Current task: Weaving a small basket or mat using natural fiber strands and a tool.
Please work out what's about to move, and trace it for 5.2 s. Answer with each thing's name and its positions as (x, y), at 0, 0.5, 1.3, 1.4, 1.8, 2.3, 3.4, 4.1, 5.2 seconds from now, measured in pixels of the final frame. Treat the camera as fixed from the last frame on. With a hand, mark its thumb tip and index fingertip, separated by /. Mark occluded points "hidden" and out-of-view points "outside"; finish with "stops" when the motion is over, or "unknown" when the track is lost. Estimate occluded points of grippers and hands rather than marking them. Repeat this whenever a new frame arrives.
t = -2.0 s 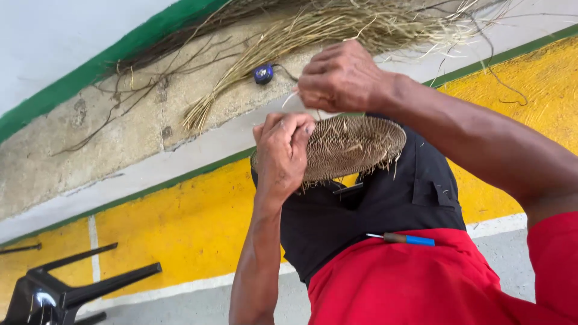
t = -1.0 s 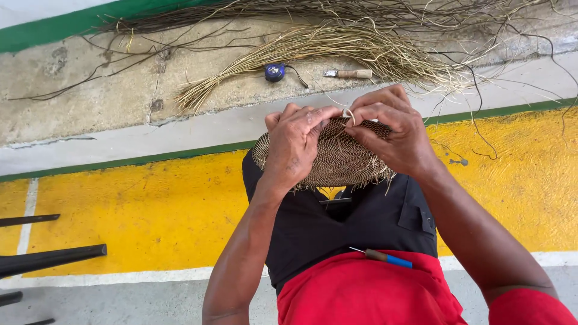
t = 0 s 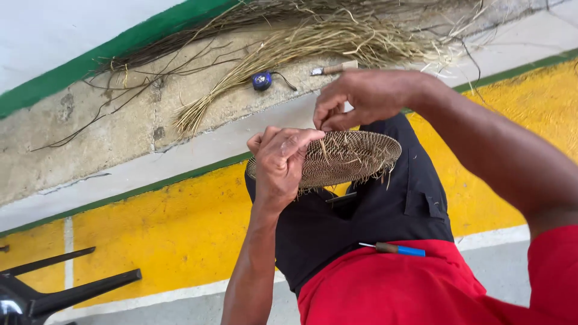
round woven fiber mat: (325, 159) (332, 160) (327, 158) (328, 160) (314, 166) (310, 163) (309, 162) (311, 162) (321, 164)
pale weaving fiber strand: (322, 144) (325, 149) (309, 109) (317, 119) (342, 101) (350, 120) (345, 117) (339, 110) (331, 121)
left hand: (310, 143)/(320, 133) (313, 145)/(322, 136) (313, 148)/(318, 137) (313, 146)/(314, 134) (327, 131)/(329, 130) (322, 130)/(340, 122) (328, 123)/(345, 112) (331, 133)/(347, 115) (326, 135)/(328, 131)
right hand: (326, 129)/(314, 125) (319, 122)/(312, 123) (317, 98)/(310, 100) (319, 73)/(310, 75) (332, 109)/(349, 123) (357, 111)/(362, 116) (347, 130)/(355, 126) (342, 138)/(350, 131) (335, 123)/(331, 119)

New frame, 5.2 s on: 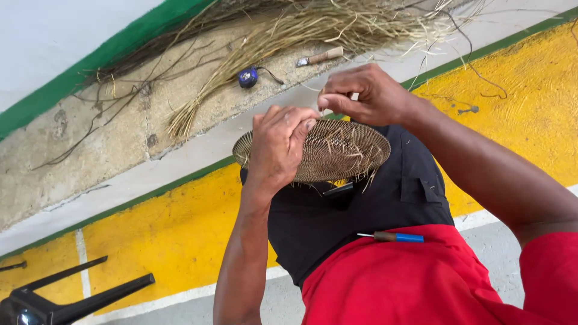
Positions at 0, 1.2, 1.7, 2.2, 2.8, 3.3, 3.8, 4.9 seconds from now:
pale weaving fiber strand: (320, 107) (326, 101) (326, 102) (327, 111) (315, 107) (318, 109) (317, 110) (301, 112)
left hand: (315, 121)/(317, 117) (316, 124)/(327, 109) (315, 123)/(327, 106) (314, 128)/(326, 116) (312, 124)/(313, 115) (320, 123)/(314, 117) (321, 122)/(316, 118) (299, 102)/(302, 96)
right hand: (324, 108)/(321, 105) (342, 123)/(341, 117) (341, 119)/(340, 116) (326, 127)/(333, 90) (320, 98)/(312, 97) (312, 84)/(331, 89) (321, 110)/(327, 116) (329, 115)/(322, 105)

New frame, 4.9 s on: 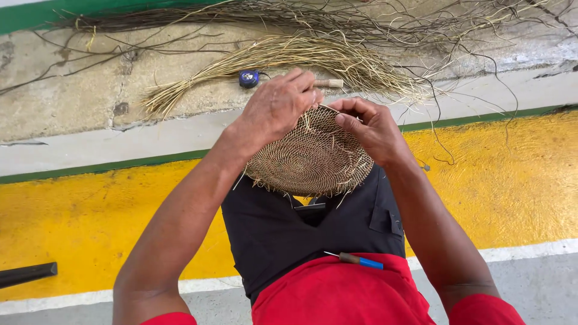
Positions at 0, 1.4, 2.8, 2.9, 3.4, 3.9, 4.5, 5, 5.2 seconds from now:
round woven fiber mat: (305, 152) (291, 136) (307, 142) (308, 143) (304, 143) (303, 146) (306, 170) (307, 172) (306, 176)
blue-handled awl: (357, 260) (357, 260) (333, 156) (335, 158) (336, 213) (353, 253) stops
left hand: (314, 100)/(316, 97) (276, 103)/(281, 110) (313, 124)/(313, 117) (314, 126)/(313, 119) (306, 126)/(306, 118) (310, 136)/(308, 127) (289, 180)/(288, 170) (292, 174)/(292, 166) (297, 169)/(298, 157)
right hand: (336, 120)/(331, 110) (353, 226)/(352, 216) (325, 163)/(327, 136) (325, 163)/(327, 136) (331, 225)/(326, 195) (344, 236)/(348, 228) (340, 186)/(336, 173) (348, 190)/(334, 180) (350, 194)/(333, 182)

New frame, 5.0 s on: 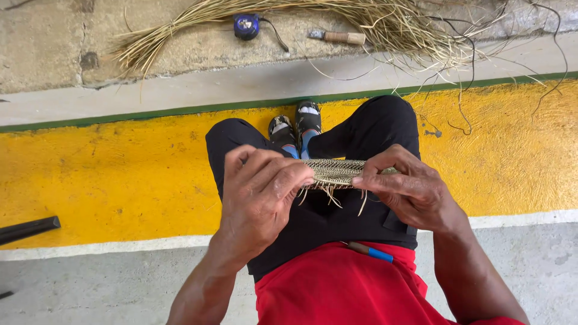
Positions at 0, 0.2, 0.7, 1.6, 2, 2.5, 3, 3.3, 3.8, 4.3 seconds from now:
round woven fiber mat: (325, 172) (325, 178) (317, 168) (304, 165) (303, 166) (312, 166) (313, 165) (312, 162) (313, 159) (315, 156)
wooden-handled knife: (338, 37) (338, 37) (338, 37) (337, 48) (328, 35) (317, 34) (315, 29) stops
left hand: (308, 180)/(310, 173) (316, 177)/(319, 165) (349, 177)/(350, 157) (344, 179)/(339, 162) (346, 178)/(343, 163) (355, 182)/(352, 164) (356, 179)/(354, 163) (356, 177)/(351, 161) (354, 178)/(353, 160) (359, 176)/(354, 160)
right hand: (372, 189)/(358, 183) (373, 193)/(358, 187) (372, 170)/(370, 149) (361, 58)/(363, 45) (351, 54)/(353, 50) (342, 56)/(343, 41) (377, 5)/(370, 8) outside (367, 83)/(371, 83) (384, 10)/(378, 11)

